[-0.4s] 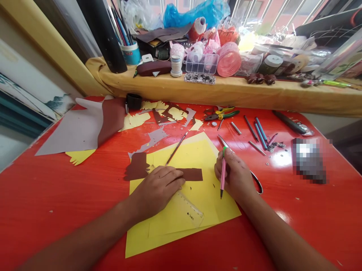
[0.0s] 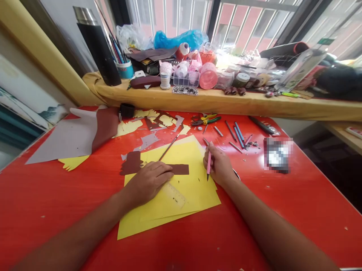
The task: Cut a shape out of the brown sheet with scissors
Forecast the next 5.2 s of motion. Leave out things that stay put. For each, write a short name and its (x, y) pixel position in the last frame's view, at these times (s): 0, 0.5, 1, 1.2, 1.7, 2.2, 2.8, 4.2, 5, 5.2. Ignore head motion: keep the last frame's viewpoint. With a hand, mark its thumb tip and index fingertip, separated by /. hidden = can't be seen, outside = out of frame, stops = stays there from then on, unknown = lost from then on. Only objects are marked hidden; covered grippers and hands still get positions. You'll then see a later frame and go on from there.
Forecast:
pink pen with green cap: (209, 164) (213, 157) (191, 162) (188, 158) (203, 149) (199, 163) (209, 162) (197, 170) stops
clear plastic ruler: (174, 195) (174, 195) (177, 157) (179, 165) (177, 158) (179, 170) (181, 174) (179, 168) stops
left hand: (165, 175)/(174, 176) (162, 177)/(174, 177) (175, 163)/(178, 166) (181, 170)/(174, 179) (168, 163)/(167, 164) (170, 169)/(172, 167) (161, 180)/(165, 170) (167, 183)/(171, 173) (166, 183)/(170, 175) (167, 186)/(172, 178)
right hand: (209, 139)/(210, 153) (215, 132)/(214, 149) (193, 146)/(199, 157) (187, 147)/(191, 158) (191, 147)/(188, 152) (185, 162)/(188, 164) (197, 162)/(198, 165) (191, 169)/(186, 169) (192, 170)/(187, 170) (194, 169)/(187, 171)

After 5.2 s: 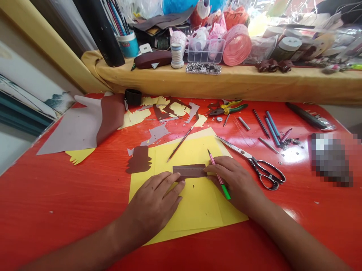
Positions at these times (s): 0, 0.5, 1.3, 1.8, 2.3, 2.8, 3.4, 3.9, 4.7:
left hand: (178, 193)/(184, 182) (175, 186)/(180, 180) (176, 177)/(179, 180) (174, 175)/(178, 171) (174, 176)/(176, 170) (173, 176)/(173, 171) (171, 176)/(170, 169) (169, 174)/(169, 167) (168, 175)/(167, 170)

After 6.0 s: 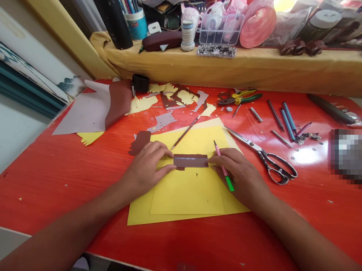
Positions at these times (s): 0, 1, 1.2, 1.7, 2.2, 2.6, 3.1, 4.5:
left hand: (173, 162)/(172, 158) (173, 163)/(172, 159) (173, 163)/(172, 159) (174, 163)/(172, 159) (173, 163)/(171, 159) (173, 163)/(171, 158) (173, 163)/(172, 159) (189, 190)/(191, 171)

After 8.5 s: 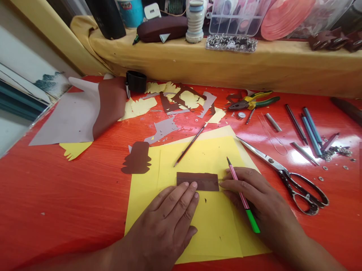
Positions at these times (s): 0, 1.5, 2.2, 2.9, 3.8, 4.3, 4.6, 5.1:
pink pen with green cap: (243, 196) (245, 196) (240, 187) (201, 173) stops
clear plastic ruler: (207, 186) (212, 208) (207, 205) (216, 205) stops
right hand: (235, 187)/(220, 186) (233, 187)/(222, 189) (224, 175)/(210, 194) (182, 164)/(185, 187) (180, 165)/(183, 185) stops

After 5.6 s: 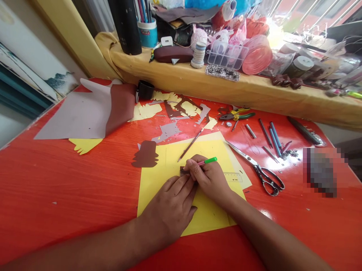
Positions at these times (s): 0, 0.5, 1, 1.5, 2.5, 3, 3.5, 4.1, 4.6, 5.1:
pink pen with green cap: (200, 164) (203, 164) (207, 165) (215, 165) (224, 166) (225, 166) (228, 167) (226, 167) stops
right hand: (186, 158)/(187, 175) (189, 159)/(193, 178) (194, 159)/(200, 179) (203, 159)/(203, 176) (212, 160)/(209, 174) stops

